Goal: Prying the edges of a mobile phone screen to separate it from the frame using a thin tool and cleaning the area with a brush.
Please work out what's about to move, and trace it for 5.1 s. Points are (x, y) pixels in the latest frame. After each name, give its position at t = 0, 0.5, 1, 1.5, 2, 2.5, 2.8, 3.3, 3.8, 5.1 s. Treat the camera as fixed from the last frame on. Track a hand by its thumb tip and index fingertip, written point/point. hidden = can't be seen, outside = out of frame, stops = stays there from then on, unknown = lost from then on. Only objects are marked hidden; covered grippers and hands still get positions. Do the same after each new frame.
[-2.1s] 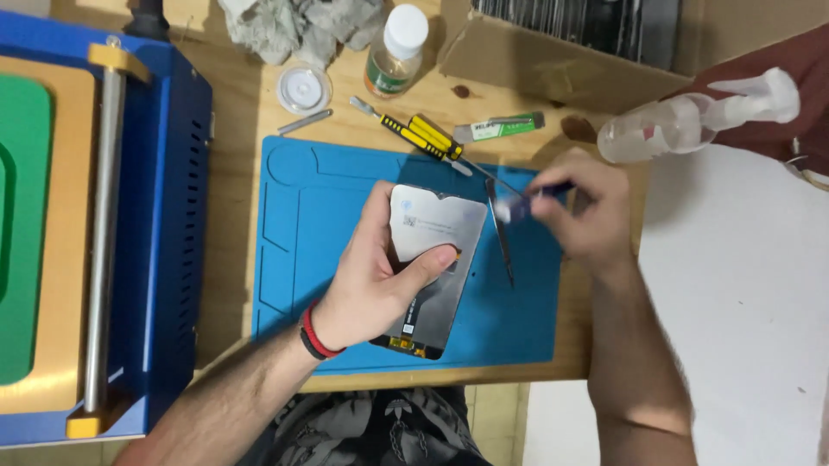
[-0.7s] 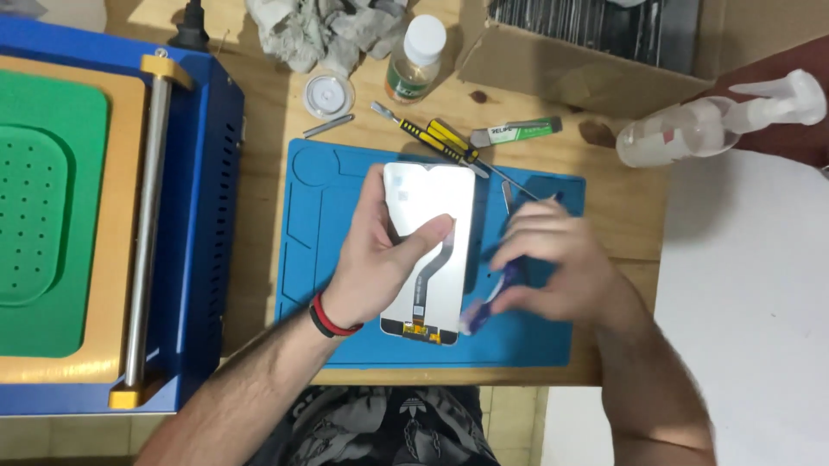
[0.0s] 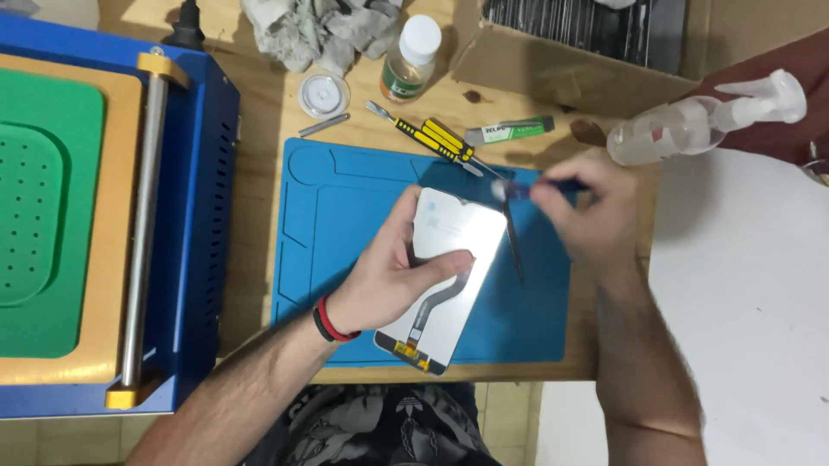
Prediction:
phone screen panel: (440, 280) (443, 199) (464, 307) (464, 293) (465, 314) (453, 280) (444, 270) (448, 270) (452, 275) (439, 264)
purple and white toothbrush: (560, 188) (556, 234) (552, 244) (582, 227) (549, 246) (585, 210) (528, 240) (547, 238) (578, 197) (531, 271)
left hand: (468, 257)/(451, 222) (394, 210)/(378, 176) (498, 320)/(487, 258) (478, 272)/(474, 272) (480, 295)/(462, 297) (473, 254)/(464, 243) (468, 250)/(464, 217) (468, 254)/(460, 212) (473, 259)/(467, 216) (459, 238)/(450, 192)
right hand: (537, 195)/(537, 194) (490, 247)/(506, 248) (501, 264)/(510, 227) (575, 238)/(554, 229) (528, 259)/(540, 237) (574, 214)/(561, 222) (504, 263)/(518, 238) (529, 248)/(538, 227) (542, 219)/(555, 212) (504, 299)/(519, 273)

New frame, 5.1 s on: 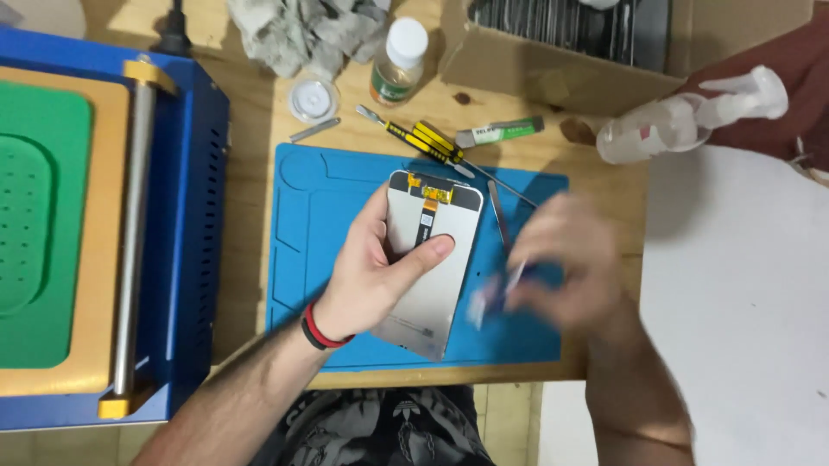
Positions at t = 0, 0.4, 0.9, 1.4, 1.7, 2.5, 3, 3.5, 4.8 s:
phone screen panel: (431, 264) (420, 255) (431, 268) (450, 268) (453, 275) (452, 280) (422, 245) (408, 234) (439, 272)
purple and white toothbrush: (523, 269) (489, 306) (734, 232) (753, 154) (727, 157) (487, 11) (566, 184) (505, 239) (553, 207)
clear spray bottle: (681, 122) (681, 122) (681, 122) (671, 133) (611, 122) (406, 36) (426, 48) stops
left hand: (450, 238)/(440, 192) (443, 221)/(427, 183) (449, 242)/(438, 194) (473, 252)/(436, 246) (476, 262)/(441, 248) (478, 267)/(447, 247) (443, 215)/(425, 186) (430, 202)/(414, 167) (463, 253)/(458, 210)
right hand: (496, 297)/(512, 271) (471, 328)/(489, 292) (669, 222)/(677, 212) (702, 114)/(722, 114) (638, 101)/(675, 107) (421, 9)/outside (586, 195)/(553, 163) (461, 275)/(497, 241) (519, 226)/(538, 203)

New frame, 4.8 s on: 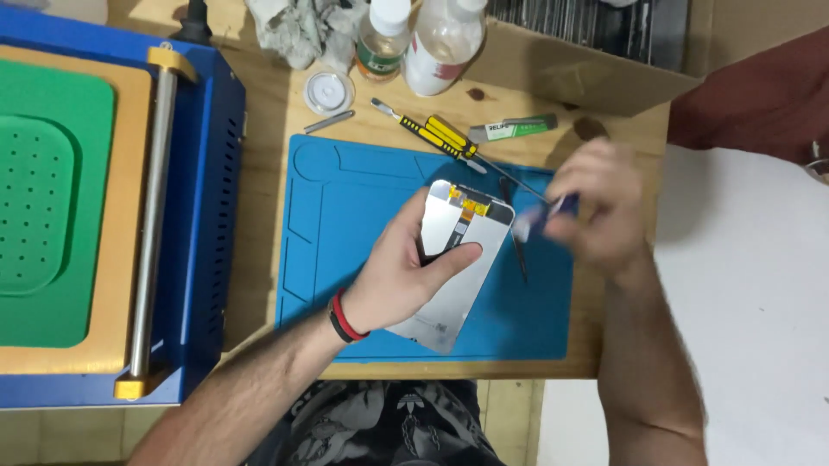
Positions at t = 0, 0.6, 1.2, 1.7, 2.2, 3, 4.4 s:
phone screen panel: (451, 265) (446, 257) (429, 244) (425, 240) (418, 233) (492, 258) (462, 283)
purple and white toothbrush: (567, 205) (558, 191) (538, 212) (490, 291) (567, 186) (588, 304) (585, 244)
left hand: (476, 248)/(472, 204) (468, 237)/(462, 189) (450, 206)/(438, 176) (445, 201)/(432, 175) (437, 192)/(423, 172) (426, 211)/(489, 204) (483, 257)/(489, 242)
right hand: (533, 222)/(552, 199) (520, 229)/(549, 201) (490, 262)/(520, 231) (466, 331)/(500, 282) (510, 204)/(541, 197) (555, 248)/(533, 251) (511, 247)/(509, 249)

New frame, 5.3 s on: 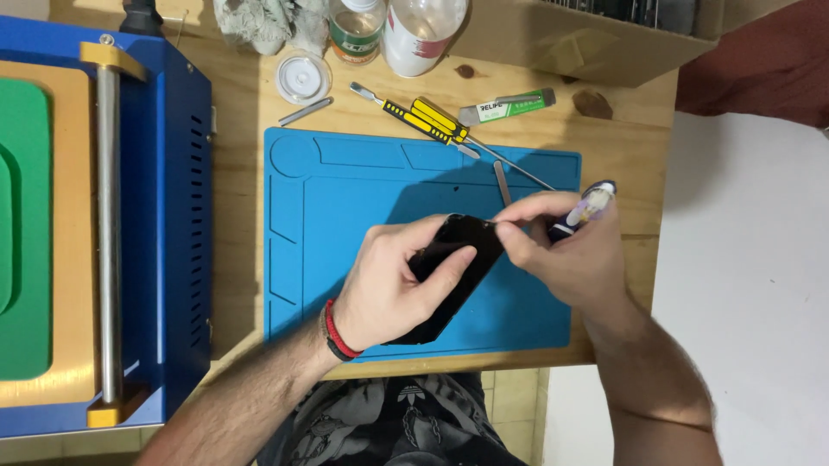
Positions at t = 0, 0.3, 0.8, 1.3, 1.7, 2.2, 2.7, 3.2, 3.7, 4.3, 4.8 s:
phone screen panel: (443, 280) (442, 282) (444, 277) (445, 272) (443, 271) (445, 270) (441, 261) (451, 264) (477, 274) (473, 274) (473, 260)
purple and white toothbrush: (573, 220) (561, 218) (572, 146) (544, 156) stops
left hand: (462, 249)/(477, 238) (464, 252)/(478, 241) (455, 235)/(464, 232) (460, 237)/(469, 230) (453, 236)/(464, 229) (451, 236)/(461, 225) (443, 223)/(448, 209) (454, 232)/(447, 224) (461, 240)/(448, 247) (462, 241)/(449, 249) (459, 230)/(466, 222)
right hand: (500, 226)/(498, 225) (491, 224)/(497, 222) (531, 158)/(554, 142) (509, 215)/(509, 214) (502, 212)/(504, 202) (512, 215)/(500, 213) (488, 214)/(479, 214) (477, 217)/(465, 206) (485, 226)/(467, 216) (495, 228)/(469, 206) (481, 234)/(470, 229)

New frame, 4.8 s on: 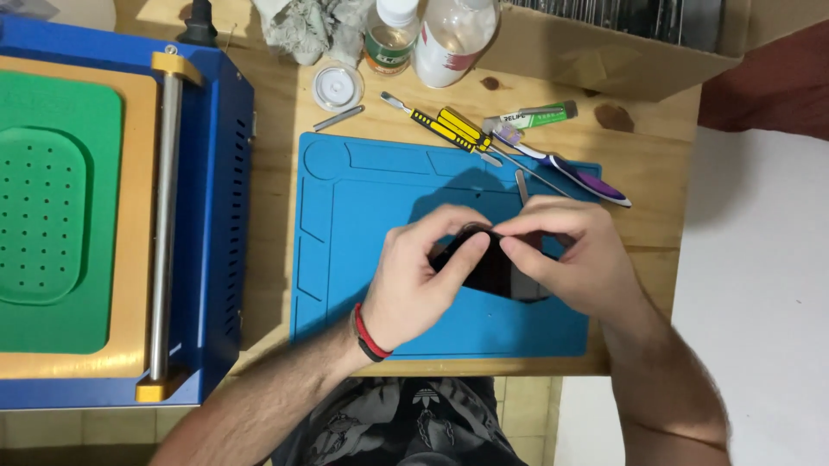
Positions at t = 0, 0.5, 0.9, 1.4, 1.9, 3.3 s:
phone screen panel: (492, 264) (501, 269) (508, 270) (511, 266) (504, 272) (498, 259)
left hand: (480, 235)/(487, 228) (485, 238)/(501, 231) (486, 239)/(502, 228) (470, 228)/(486, 220) (486, 246)/(500, 240) (471, 236)/(483, 230)
right hand: (501, 239)/(490, 234) (499, 239)/(499, 246) (511, 244)/(502, 245) (527, 242)/(513, 241) (517, 248)/(510, 249) (518, 233)/(509, 234)

